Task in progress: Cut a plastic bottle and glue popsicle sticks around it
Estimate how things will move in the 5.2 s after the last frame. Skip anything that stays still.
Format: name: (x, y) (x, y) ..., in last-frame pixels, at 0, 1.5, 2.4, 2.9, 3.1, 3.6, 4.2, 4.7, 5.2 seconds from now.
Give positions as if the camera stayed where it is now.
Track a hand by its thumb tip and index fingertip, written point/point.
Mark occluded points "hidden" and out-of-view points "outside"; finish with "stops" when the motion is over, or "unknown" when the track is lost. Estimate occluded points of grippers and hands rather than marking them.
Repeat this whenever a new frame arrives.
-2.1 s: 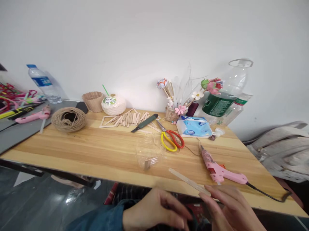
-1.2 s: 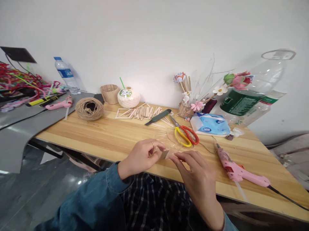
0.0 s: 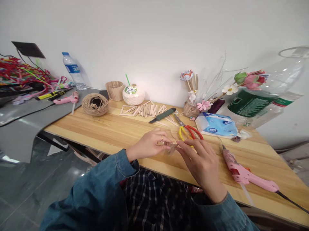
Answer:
clear cut plastic bottle section: (172, 141) (176, 140) (175, 140) (175, 139) (175, 131) (178, 139) (182, 145) (180, 142) (179, 142)
wooden popsicle stick: (173, 149) (175, 147) (175, 147) (175, 146) (188, 136) (182, 142) (185, 146) (183, 143) (181, 141)
left hand: (171, 147)/(174, 144) (173, 148)/(173, 149) (172, 148)/(168, 150) (172, 151)/(177, 144) (174, 151)/(168, 114) (175, 151)/(170, 124) (178, 157)/(174, 128) (178, 164)/(172, 124) (175, 160)/(170, 123)
right hand: (179, 148)/(178, 144) (175, 147)/(178, 151) (176, 145)/(170, 134) (176, 146)/(172, 130) (181, 140)/(189, 119) (179, 146)/(178, 134) (180, 153)/(179, 145) (183, 151)/(179, 143) (229, 133)/(223, 146)

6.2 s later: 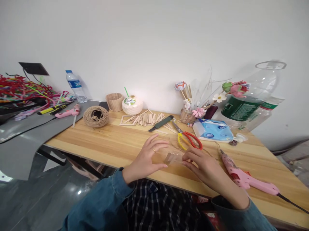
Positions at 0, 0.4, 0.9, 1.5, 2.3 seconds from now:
left hand: (168, 166)/(169, 147) (168, 161)/(174, 153) (171, 162)/(166, 160) (171, 160)/(166, 161) (170, 159)/(166, 160)
right hand: (185, 161)/(184, 163) (178, 161)/(177, 151) (175, 158)/(177, 163) (174, 158)/(174, 163) (174, 158)/(175, 159)

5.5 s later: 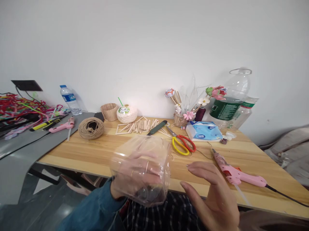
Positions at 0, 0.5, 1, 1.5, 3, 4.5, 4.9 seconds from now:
clear cut plastic bottle section: (142, 170) (149, 156) (162, 166) (164, 156) (164, 151) (161, 152) (161, 152)
left hand: (152, 187)/(159, 186) (160, 180)/(159, 171) (158, 172)/(158, 176) (163, 157)/(161, 160) (158, 156)/(162, 150) (162, 157)/(160, 158) (162, 157)/(158, 158)
right hand: (186, 181)/(190, 173) (195, 178)/(189, 182) (197, 176)/(195, 167) (167, 164)/(167, 158) (174, 157)/(170, 153) (162, 155)/(164, 156) (163, 154)/(166, 159)

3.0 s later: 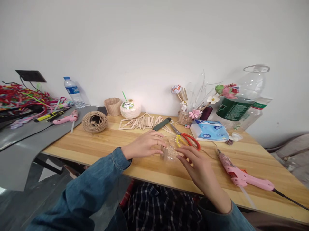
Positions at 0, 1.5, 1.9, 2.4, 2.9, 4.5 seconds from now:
left hand: (163, 153)/(167, 147) (167, 155)/(165, 155) (167, 155)/(162, 155) (165, 155)/(161, 155) (155, 136)/(157, 131) (134, 130)/(134, 125)
right hand: (179, 156)/(175, 151) (167, 153)/(169, 154) (168, 152)/(170, 157) (167, 152)/(171, 157) (178, 151)/(179, 145) (191, 160)/(193, 169)

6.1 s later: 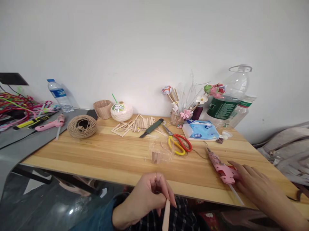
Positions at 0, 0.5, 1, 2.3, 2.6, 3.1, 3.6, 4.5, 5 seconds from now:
wooden popsicle stick: (167, 216) (190, 187) (192, 175) (194, 180) (194, 179) (192, 176) (194, 185) (194, 184) (193, 180)
pink hot glue gun: (225, 173) hidden hidden (242, 194) (240, 194) (243, 196) (245, 195) (245, 194) (239, 183)
left hand: (170, 206)/(165, 197) (196, 191)/(188, 195) (198, 177)/(198, 181) (201, 178)/(203, 189) (200, 177)/(204, 186) (197, 174)/(199, 186) (201, 185)/(202, 196) (195, 175)/(197, 172) (196, 196)/(201, 181)

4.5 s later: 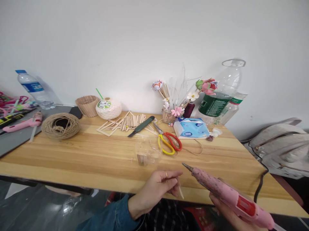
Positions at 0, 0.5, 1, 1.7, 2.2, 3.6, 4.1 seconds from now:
wooden popsicle stick: (180, 187) (180, 181) (169, 198) (185, 168) (186, 169) (187, 166) (186, 165)
pink hot glue gun: (231, 198) (226, 184) (231, 186) (245, 193) (236, 196) (231, 195) (230, 198)
left hand: (181, 179)/(184, 173) (183, 198)/(188, 182) (167, 205)/(174, 198) (183, 166)/(186, 167) (187, 167)/(189, 167) (184, 164)/(192, 165) (183, 162)/(189, 166)
right hand: (206, 195)/(196, 174) (202, 182)/(197, 165) (206, 182)/(201, 163) (223, 180)/(212, 167) (219, 190)/(205, 171) (213, 194)/(205, 184) (209, 199)/(208, 199)

